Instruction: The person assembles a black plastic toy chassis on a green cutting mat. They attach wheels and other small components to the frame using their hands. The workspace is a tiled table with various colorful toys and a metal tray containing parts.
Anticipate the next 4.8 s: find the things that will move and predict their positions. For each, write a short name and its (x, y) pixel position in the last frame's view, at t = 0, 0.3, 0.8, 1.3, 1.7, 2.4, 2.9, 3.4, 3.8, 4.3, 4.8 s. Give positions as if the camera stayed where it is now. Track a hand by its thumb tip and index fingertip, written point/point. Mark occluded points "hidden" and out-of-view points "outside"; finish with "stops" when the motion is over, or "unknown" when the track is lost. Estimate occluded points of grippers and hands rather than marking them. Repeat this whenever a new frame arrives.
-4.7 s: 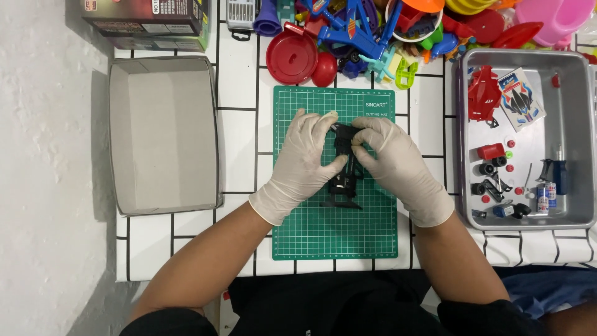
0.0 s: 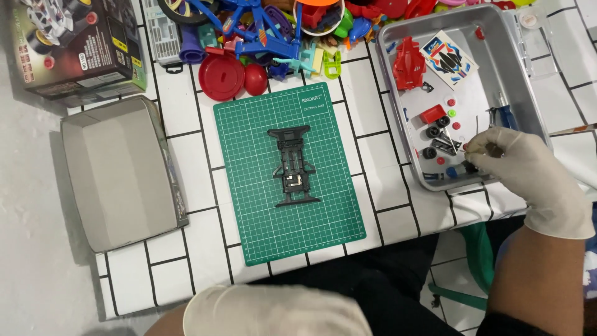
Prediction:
tiny metal part: (465, 149) (416, 145) (294, 136) (279, 139) (279, 143) (283, 139) (288, 139) (289, 143) (292, 145) (293, 142) (298, 142)
left hand: outside (313, 193)/(312, 184) (284, 146)/(279, 132) (280, 140)/(276, 136) (288, 147)/(280, 131) (279, 140)/(276, 135) (282, 141)/(279, 138) (283, 147)/(281, 137) (287, 150)/(289, 142) (289, 149)/(289, 142) (283, 144)/(284, 138)
right hand: (475, 157)/(466, 155) (426, 150)/(416, 141) (296, 142)/(291, 133) (276, 151)/(283, 138) (277, 148)/(284, 144) (289, 141)/(290, 137) (296, 135)/(297, 138) (301, 142)/(300, 142) (298, 143)/(298, 147) (301, 140)/(299, 145) (301, 142)/(302, 140)

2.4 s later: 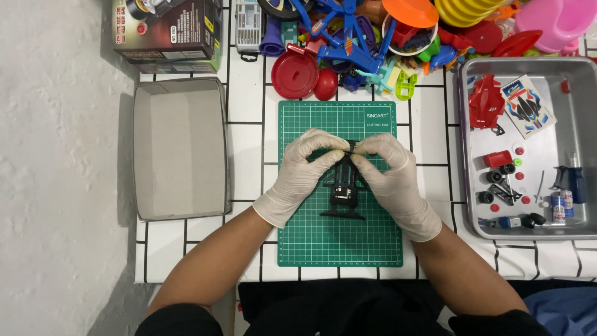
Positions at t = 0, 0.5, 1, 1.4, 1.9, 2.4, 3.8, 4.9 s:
left hand: (346, 152)/(345, 146) (348, 154)/(346, 150) (349, 161)/(351, 150) (353, 165)/(358, 157) (354, 164)/(357, 157) (349, 157)/(352, 152) (338, 166)/(343, 147) (339, 165)/(345, 154)
right hand: (352, 155)/(355, 151) (359, 149)/(361, 154) (362, 157)/(363, 158) (359, 158)/(361, 162) (363, 155)/(362, 161) (362, 158)/(365, 156) (355, 162)/(356, 163) (355, 164)/(358, 155)

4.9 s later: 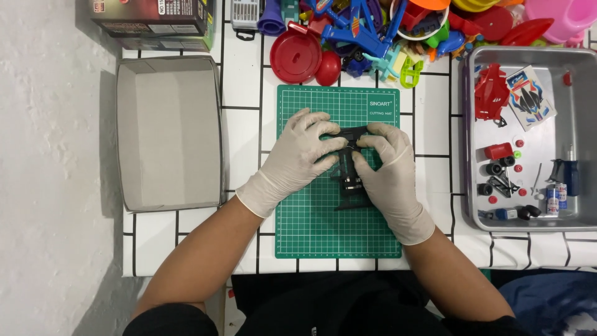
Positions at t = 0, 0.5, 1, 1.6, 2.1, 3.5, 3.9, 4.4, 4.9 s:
left hand: (341, 154)/(347, 143) (343, 159)/(352, 144) (343, 161)/(353, 145) (343, 161)/(348, 148) (344, 160)/(351, 145) (338, 151)/(339, 135) (337, 150)/(331, 141) stops
right hand: (356, 153)/(360, 144) (357, 157)/(361, 148) (356, 156)/(360, 148) (357, 155)/(360, 149) (369, 150)/(366, 143) (373, 152)/(370, 133) (369, 157)/(368, 130) (347, 192)/(363, 131) (377, 181)/(394, 131)

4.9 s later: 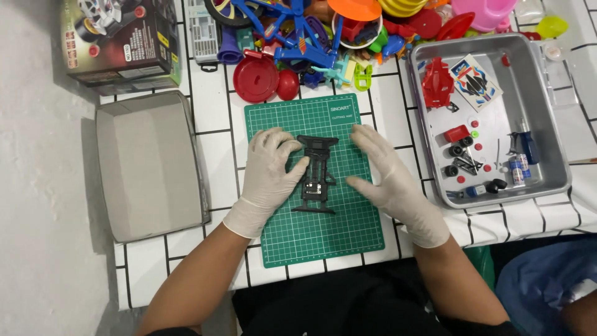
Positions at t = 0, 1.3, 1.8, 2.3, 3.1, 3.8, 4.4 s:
small black plastic cover: (465, 166) (469, 156) (338, 153) (311, 153) (317, 153) stops
left hand: (309, 157)/(300, 148) (304, 151)/(298, 133) (326, 167)/(320, 138) (311, 150)/(312, 132) (309, 151)/(310, 140) (312, 152)/(310, 141) (310, 149)/(302, 145)
right hand: (347, 180)/(351, 133) (478, 155)/(478, 147) (349, 154)/(341, 153) (342, 148)/(338, 131) (329, 155)/(328, 146) stops

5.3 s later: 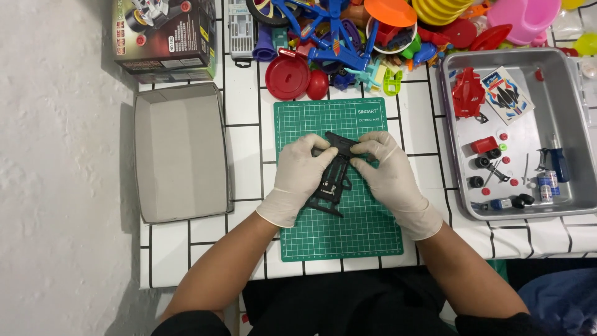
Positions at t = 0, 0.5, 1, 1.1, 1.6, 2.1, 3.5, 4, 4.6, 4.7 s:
black toy car chassis: (333, 174) (335, 173) (337, 172) (337, 171) (335, 171) (339, 171) (344, 169) stops
small black plastic cover: (341, 154) (343, 153) (345, 152) (345, 152) (343, 152) (346, 153) (351, 153) stops
left hand: (338, 151)/(329, 149) (336, 152)/(324, 140) (337, 152)/(322, 127) (337, 152)/(322, 126) (336, 150)/(321, 128) (338, 151)/(324, 128) (348, 153)/(336, 130) (352, 159)/(338, 132) (350, 162)/(340, 144) (349, 163)/(340, 145)
right hand: (353, 161)/(352, 151) (352, 164)/(379, 118) (352, 165)/(369, 123) (352, 166)/(368, 124) (352, 165)/(364, 128) (353, 159)/(354, 149) (354, 159)/(355, 152) (358, 160)/(359, 151) stops

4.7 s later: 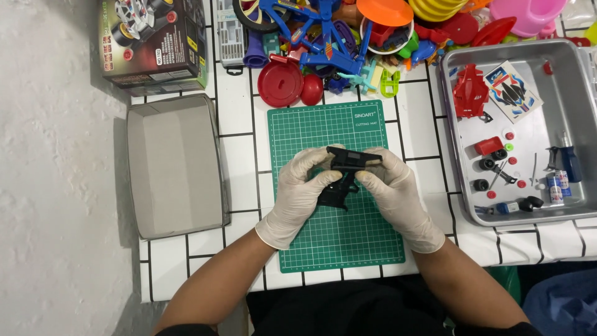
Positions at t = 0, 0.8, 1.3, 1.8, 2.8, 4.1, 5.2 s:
left hand: (343, 174)/(334, 155) (346, 177)/(339, 159) (342, 173)/(338, 161) (342, 169)/(334, 164) (343, 166)/(338, 158) (334, 159)/(335, 147) (347, 175)/(343, 166)

